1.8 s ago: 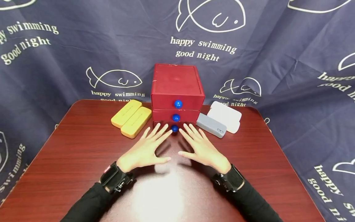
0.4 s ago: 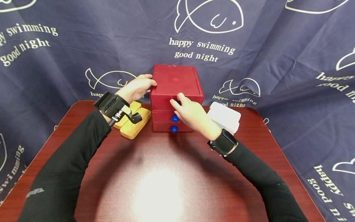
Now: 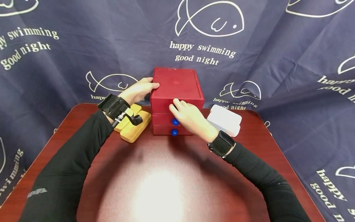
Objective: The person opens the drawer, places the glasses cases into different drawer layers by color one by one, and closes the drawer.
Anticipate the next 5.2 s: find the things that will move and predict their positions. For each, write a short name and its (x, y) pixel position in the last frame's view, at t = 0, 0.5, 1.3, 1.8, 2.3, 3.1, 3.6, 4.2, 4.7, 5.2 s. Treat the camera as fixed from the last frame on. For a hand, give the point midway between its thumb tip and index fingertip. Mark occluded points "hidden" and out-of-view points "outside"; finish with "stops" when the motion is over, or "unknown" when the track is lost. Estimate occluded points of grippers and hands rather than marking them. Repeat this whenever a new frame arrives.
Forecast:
red drawer with blue knob: (177, 106) (178, 107) (178, 112) (179, 119) (180, 124) (179, 129) stops
right hand: (171, 110) (169, 109) (172, 118) (174, 127) (175, 139) (174, 146) (170, 148) (196, 123) (223, 104) (217, 115)

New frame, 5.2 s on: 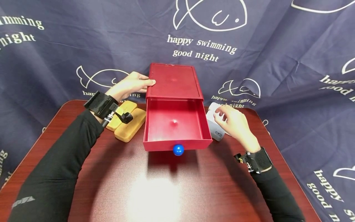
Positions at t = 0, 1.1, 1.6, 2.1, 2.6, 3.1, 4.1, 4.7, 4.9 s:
right hand: (216, 114) (207, 129) (207, 129) (209, 131) (209, 133) (209, 136) (206, 135) (210, 138) (210, 137)

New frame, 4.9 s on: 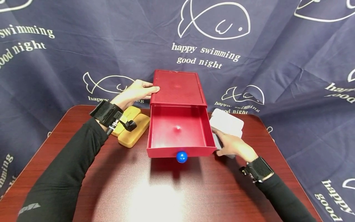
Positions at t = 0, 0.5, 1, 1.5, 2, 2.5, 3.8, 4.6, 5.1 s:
gray glasses case: (220, 141) (227, 137) (238, 117) (251, 100) (253, 88) (212, 99) (184, 125) stops
right hand: (213, 142) (225, 139) (238, 118) (245, 100) (244, 90) (209, 102) (180, 126) (181, 128) (183, 128)

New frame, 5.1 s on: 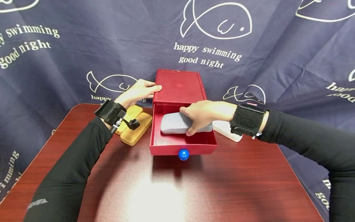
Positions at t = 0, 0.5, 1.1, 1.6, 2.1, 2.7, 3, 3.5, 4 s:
gray glasses case: (186, 123) (183, 123) stops
right hand: (185, 126) (181, 127) (177, 128) (180, 127) (179, 128) (182, 127) (183, 125) (183, 124) (180, 132)

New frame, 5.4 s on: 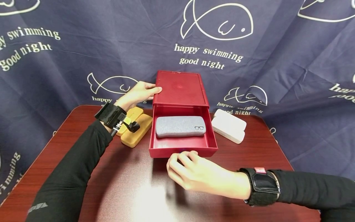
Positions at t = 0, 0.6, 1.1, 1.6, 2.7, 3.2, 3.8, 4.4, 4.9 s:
red drawer with blue knob: (182, 135) (182, 135) (183, 135) (183, 132) (182, 117) (181, 114) stops
right hand: (174, 163) (177, 159) (176, 159) (175, 152) (172, 123) (172, 117) stops

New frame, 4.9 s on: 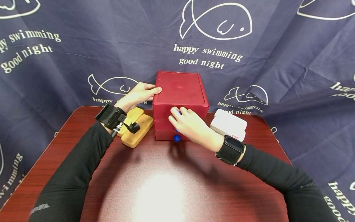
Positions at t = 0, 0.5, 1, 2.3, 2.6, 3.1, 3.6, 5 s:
red drawer with blue knob: (177, 125) (177, 125) (178, 126) (178, 125) (178, 126) (178, 127) (178, 129) (181, 142)
right hand: (174, 118) (173, 125) (173, 131) (171, 129) (170, 127) (171, 130) (171, 135) (172, 159)

